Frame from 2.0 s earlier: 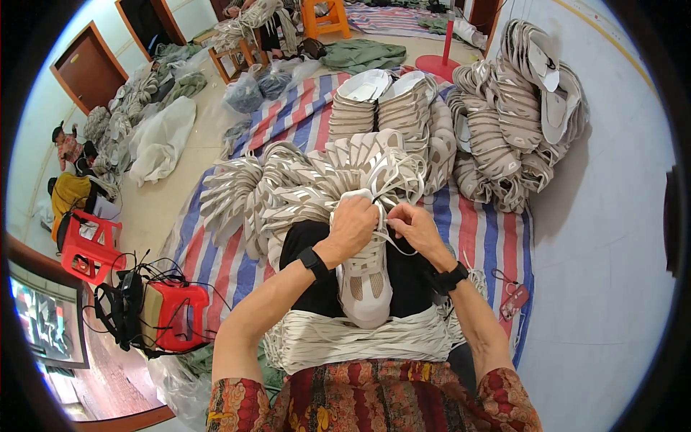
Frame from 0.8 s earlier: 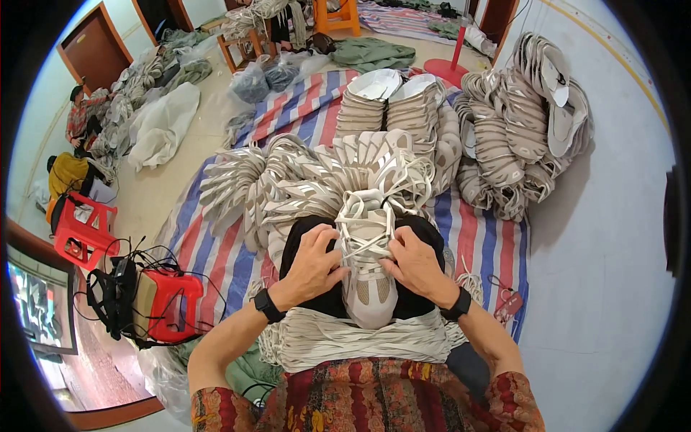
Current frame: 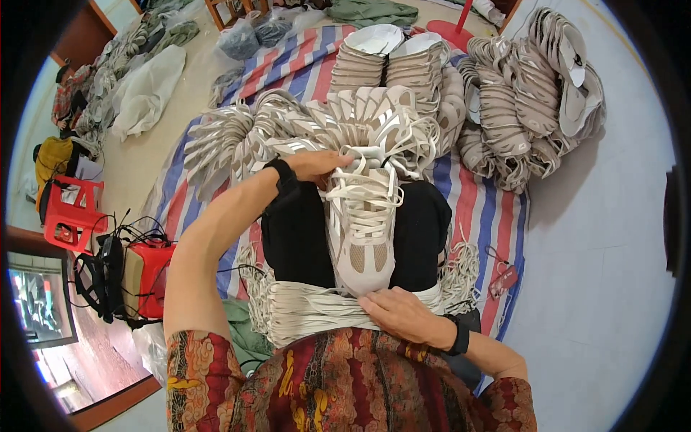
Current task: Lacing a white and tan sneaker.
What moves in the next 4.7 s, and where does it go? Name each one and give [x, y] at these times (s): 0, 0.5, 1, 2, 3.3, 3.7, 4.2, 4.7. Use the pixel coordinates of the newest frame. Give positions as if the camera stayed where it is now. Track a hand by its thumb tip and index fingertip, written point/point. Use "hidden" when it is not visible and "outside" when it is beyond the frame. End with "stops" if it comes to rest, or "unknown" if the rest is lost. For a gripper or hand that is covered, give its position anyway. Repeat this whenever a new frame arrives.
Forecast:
white and tan sneaker upper: [362, 225] [363, 217] [403, 161] [431, 150] stops
flat white shoelace: [365, 202] [385, 187] [410, 138] hidden hidden hidden hidden hidden
flat white shoelace: hidden hidden hidden hidden [388, 292] [435, 252] [374, 266] [398, 272]
left hand: [353, 158]/[354, 171] [357, 143]/[350, 159] [353, 185]/[354, 173] [331, 190]/[338, 175] [359, 274]/[367, 267] [322, 304]/[327, 307] [365, 264]/[365, 269] [290, 324]/[297, 326]
right hand: [374, 317]/[366, 304] [365, 324]/[350, 302] [400, 197]/[411, 175] [425, 166]/[433, 144] [397, 296]/[398, 291] [537, 200]/[536, 201] [367, 278]/[359, 253] [517, 200]/[526, 212]

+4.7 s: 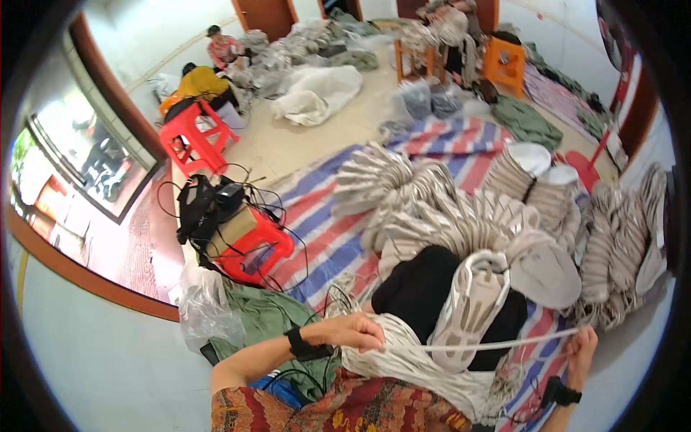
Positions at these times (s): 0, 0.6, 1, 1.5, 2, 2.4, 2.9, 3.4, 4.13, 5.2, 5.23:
flat white shoelace: [480, 347] [490, 351] [465, 350] [453, 343] [461, 324] [459, 326] [457, 325] [456, 325] [453, 325] [464, 320] [464, 320]
left hand: [380, 346]/[381, 351] [465, 353]/[457, 349] [459, 350]/[456, 347] [451, 347]/[446, 345] [445, 320]/[440, 325] [451, 320]/[440, 324] [450, 317]/[440, 323] [452, 316]/[440, 323] [452, 326]/[442, 324] [430, 293]/[433, 285] [434, 298]/[435, 292]
right hand: [582, 327]/[584, 339] [545, 321]/[549, 306] [467, 352]/[465, 345] [459, 349]/[458, 341] [479, 329]/[480, 325] [473, 328]/[475, 326] [469, 326]/[470, 325] [467, 324]/[468, 324] [462, 323]/[464, 322] [500, 339]/[497, 344] [505, 341]/[502, 346]

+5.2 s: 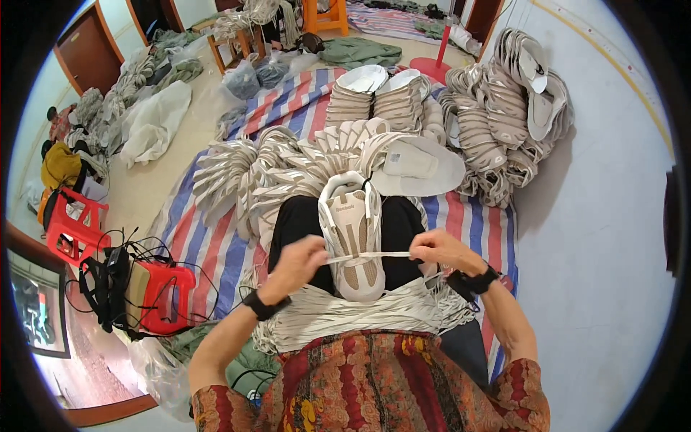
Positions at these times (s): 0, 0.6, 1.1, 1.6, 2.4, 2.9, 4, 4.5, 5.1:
flat white shoelace: [361, 256] [358, 260] [361, 268] [350, 242] [358, 255] [364, 256] [361, 257] [371, 262] [380, 264]
left hand: [320, 252]/[319, 246] [166, 310]/[165, 314] [83, 378]/[84, 384] [63, 381]/[60, 376] [328, 237]/[331, 232] [368, 243]/[365, 246] [357, 231]/[357, 234] [365, 254]/[365, 250] [366, 253]/[368, 244]
right hand: [415, 253]/[417, 259] [564, 258]/[564, 263] [631, 275]/[632, 273] unknown

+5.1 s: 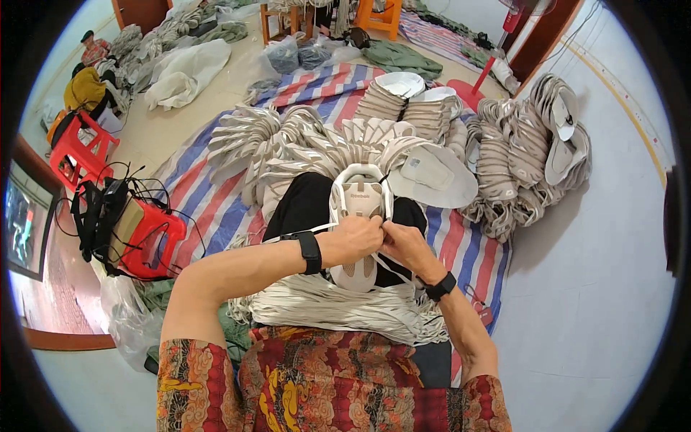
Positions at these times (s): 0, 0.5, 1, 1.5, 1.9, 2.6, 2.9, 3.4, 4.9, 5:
flat white shoelace: [376, 257] [357, 245] [345, 246] [350, 254] [351, 253] [352, 248] [352, 250] [348, 254] [356, 247] [356, 248]
left hand: [364, 243]/[369, 235] [362, 187]/[360, 185] [336, 239]/[337, 240] [345, 248]/[344, 255] [344, 248]/[343, 256] [344, 242]/[341, 249] [345, 246]/[341, 249] [346, 250]/[352, 232] [360, 188]/[353, 189] [358, 188]/[352, 189]
right hand: [377, 247]/[386, 235] [377, 246]/[382, 234] [359, 233]/[352, 235] [361, 242]/[357, 240] [360, 245]/[355, 243] [363, 247]/[350, 245] [361, 249]/[352, 246] [360, 244]/[360, 240] [372, 221]/[382, 204] [370, 226]/[379, 212]

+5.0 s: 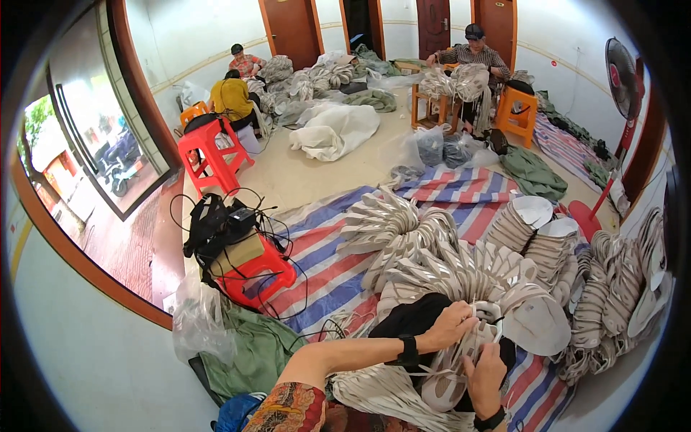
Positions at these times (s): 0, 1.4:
flat white shoelace: [450, 370] [465, 336]
left hand: [474, 320]/[468, 318] [471, 303]/[480, 299]
right hand: [470, 356]/[482, 347] [479, 312]/[475, 313]

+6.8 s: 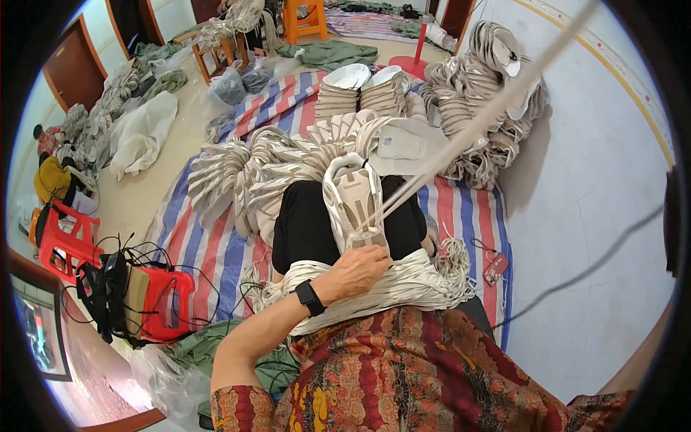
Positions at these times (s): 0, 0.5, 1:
left hand: [380, 271]/[387, 262] [356, 216]/[360, 213] [305, 160]/[307, 186]

